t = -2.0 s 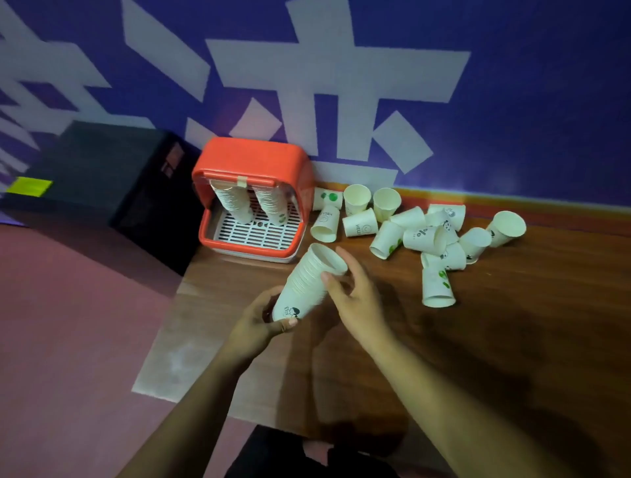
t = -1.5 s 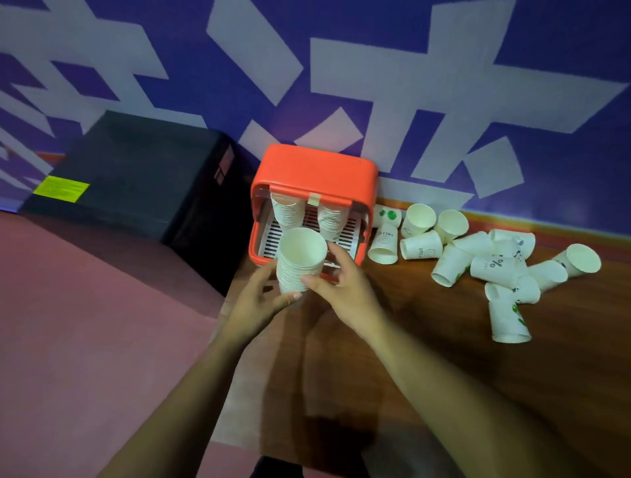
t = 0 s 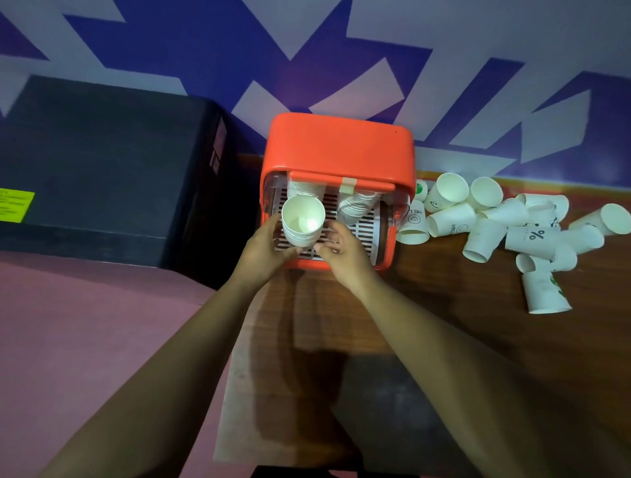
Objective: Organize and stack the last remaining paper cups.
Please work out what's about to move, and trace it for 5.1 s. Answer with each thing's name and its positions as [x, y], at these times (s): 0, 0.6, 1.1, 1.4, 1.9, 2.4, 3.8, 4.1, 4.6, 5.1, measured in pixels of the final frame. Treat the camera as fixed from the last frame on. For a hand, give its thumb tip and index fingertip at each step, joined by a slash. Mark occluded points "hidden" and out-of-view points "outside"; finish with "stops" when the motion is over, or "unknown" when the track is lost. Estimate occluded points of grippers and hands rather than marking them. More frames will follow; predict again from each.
white HELLO paper cup: [413, 224] [413, 224] [423, 221] [446, 241] [469, 278] [481, 297] [560, 331] stops
paper cup with green leaf print: [544, 293] [544, 293] [544, 293] [544, 293] [540, 283] [526, 303] hidden hidden hidden hidden
paper cup with panda print: [549, 259] [549, 259] [549, 259] [549, 259] [549, 259] [549, 259] [542, 324] [538, 325] [566, 319] [579, 313]
paper cup with percent sign: [532, 239] [532, 239] [532, 239] [532, 239] [532, 239] [532, 239] [522, 273] [519, 278] [565, 295] [529, 319]
left hand: [302, 252]/[290, 217] [394, 288]/[378, 275] [452, 214]/[422, 223] [461, 231]/[455, 233] [486, 294]/[469, 267] [494, 318]/[473, 286] [504, 274]/[534, 260] [516, 285]/[528, 258] [584, 320]/[563, 277] [524, 343]/[511, 297]
right hand: [315, 247]/[326, 224] [451, 275]/[454, 258] [454, 227]/[436, 230] [482, 227]/[454, 232] [548, 281]/[554, 278] [559, 312]/[568, 303] [579, 330]/[584, 323] [588, 333]/[579, 340] outside/[624, 314] outside

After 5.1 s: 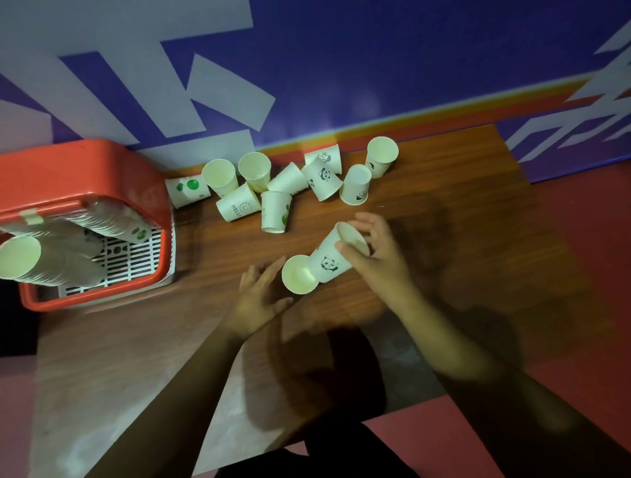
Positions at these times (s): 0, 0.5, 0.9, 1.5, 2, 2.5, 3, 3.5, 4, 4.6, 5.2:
paper cup with panda print: [336, 252] [301, 273] hidden hidden hidden hidden hidden hidden hidden hidden hidden
paper cup with green leaf print: [275, 211] [275, 211] [275, 211] [275, 210] [284, 246] [306, 263] [303, 263] [291, 269] hidden hidden hidden
paper cup with black logo: [356, 184] [356, 184] [356, 184] [353, 181] [357, 195] [367, 242] [329, 236] [246, 244] [285, 270] [294, 279] hidden
left hand: [293, 299]/[283, 259] [262, 241]/[250, 230] [283, 201]/[252, 201] [281, 199]/[264, 187] [285, 256]/[276, 217] [313, 285]/[304, 246] [329, 268]/[302, 210] [250, 242]/[228, 209] [298, 281]/[286, 242] [257, 224]/[245, 207] [250, 212]/[230, 201]
right hand: [338, 244]/[354, 215] [291, 291]/[299, 242] [330, 240]/[348, 214] [344, 192]/[364, 164] [347, 197]/[370, 179] [377, 220]/[388, 225] [347, 226]/[338, 226] [306, 275]/[317, 248] [306, 277]/[301, 260] [328, 220]/[335, 213] [308, 196]/[326, 182]

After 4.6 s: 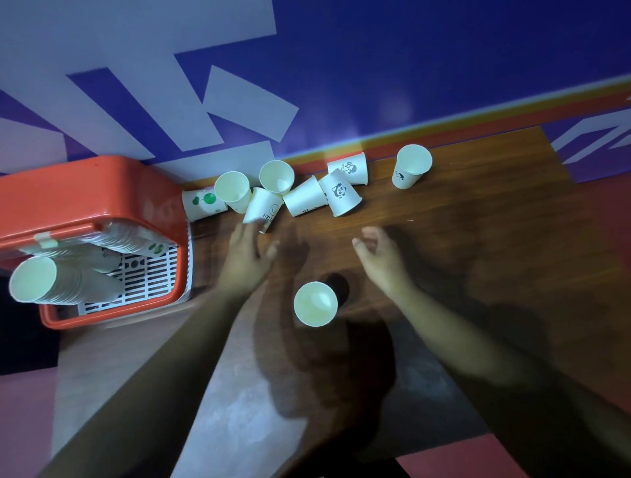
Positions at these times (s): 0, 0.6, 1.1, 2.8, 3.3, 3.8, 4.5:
white HELLO paper cup: [262, 209] [265, 210] [242, 248] hidden hidden hidden hidden
paper cup with panda print: [340, 193] [336, 192] [317, 240] hidden hidden hidden hidden
white paper cup: [233, 190] [233, 190] [233, 190] hidden hidden [305, 303] hidden
paper cup with black drawing: [348, 169] [348, 169] [348, 169] [348, 169] [348, 169] [348, 180] [326, 293]
left hand: [276, 244]/[265, 225] [269, 227]/[248, 213] [249, 266]/[234, 249] unknown
right hand: [354, 241]/[361, 232] [331, 210]/[351, 195] [325, 254]/[347, 212] unknown

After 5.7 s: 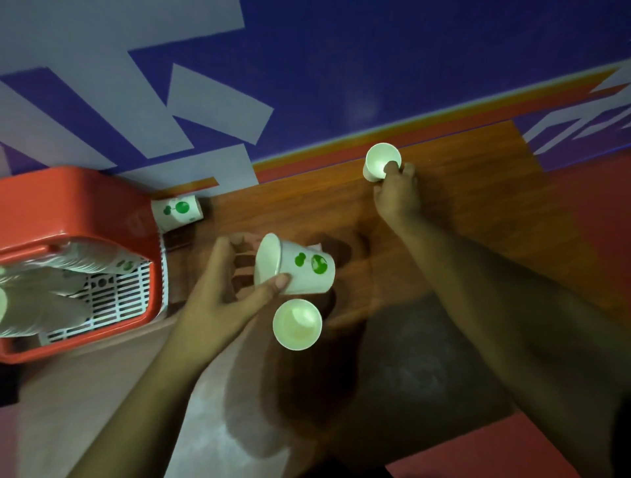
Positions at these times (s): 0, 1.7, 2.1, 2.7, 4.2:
white HELLO paper cup: [298, 324] [298, 324] [298, 324] [298, 324] [296, 379]
paper cup with black lettering: [283, 203] [283, 203] [301, 281] [303, 250] hidden
paper cup with green circles: [177, 212] [186, 210] [195, 225] [201, 262] hidden
left hand: [286, 277]/[266, 246] [195, 241]/[179, 201] [206, 241]/[188, 215] [197, 255]/[197, 250] [305, 365]/[262, 304]

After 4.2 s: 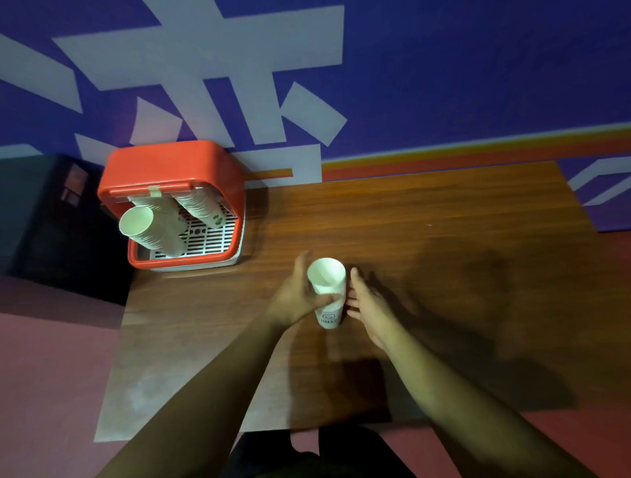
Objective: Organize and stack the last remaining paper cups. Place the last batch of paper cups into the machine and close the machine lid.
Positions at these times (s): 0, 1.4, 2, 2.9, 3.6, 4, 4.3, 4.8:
stack of white paper cups: [152, 231] [143, 227] [146, 228] [143, 224] [135, 224] stops
clear machine lid with orange handle: [150, 189] [150, 189] [150, 189] [150, 189] [150, 189] [151, 190] [158, 203] [160, 221]
stack of assorted paper cups: [327, 291] [171, 213] [175, 220] [180, 218] [173, 219] [116, 218] stops
left hand: [338, 299]/[313, 253] [158, 248]/[136, 222] [160, 243]/[142, 219] [161, 242]/[142, 217] [155, 244]/[137, 219] [149, 264]/[128, 236] [148, 267]/[130, 238] [112, 248]/[123, 241]
right hand: [349, 271]/[342, 278] [177, 243]/[207, 210] [178, 245]/[204, 216] [184, 243]/[206, 213] [181, 245]/[216, 211] [139, 211]/[152, 175] [136, 234]/[149, 201] [145, 256]/[164, 230]

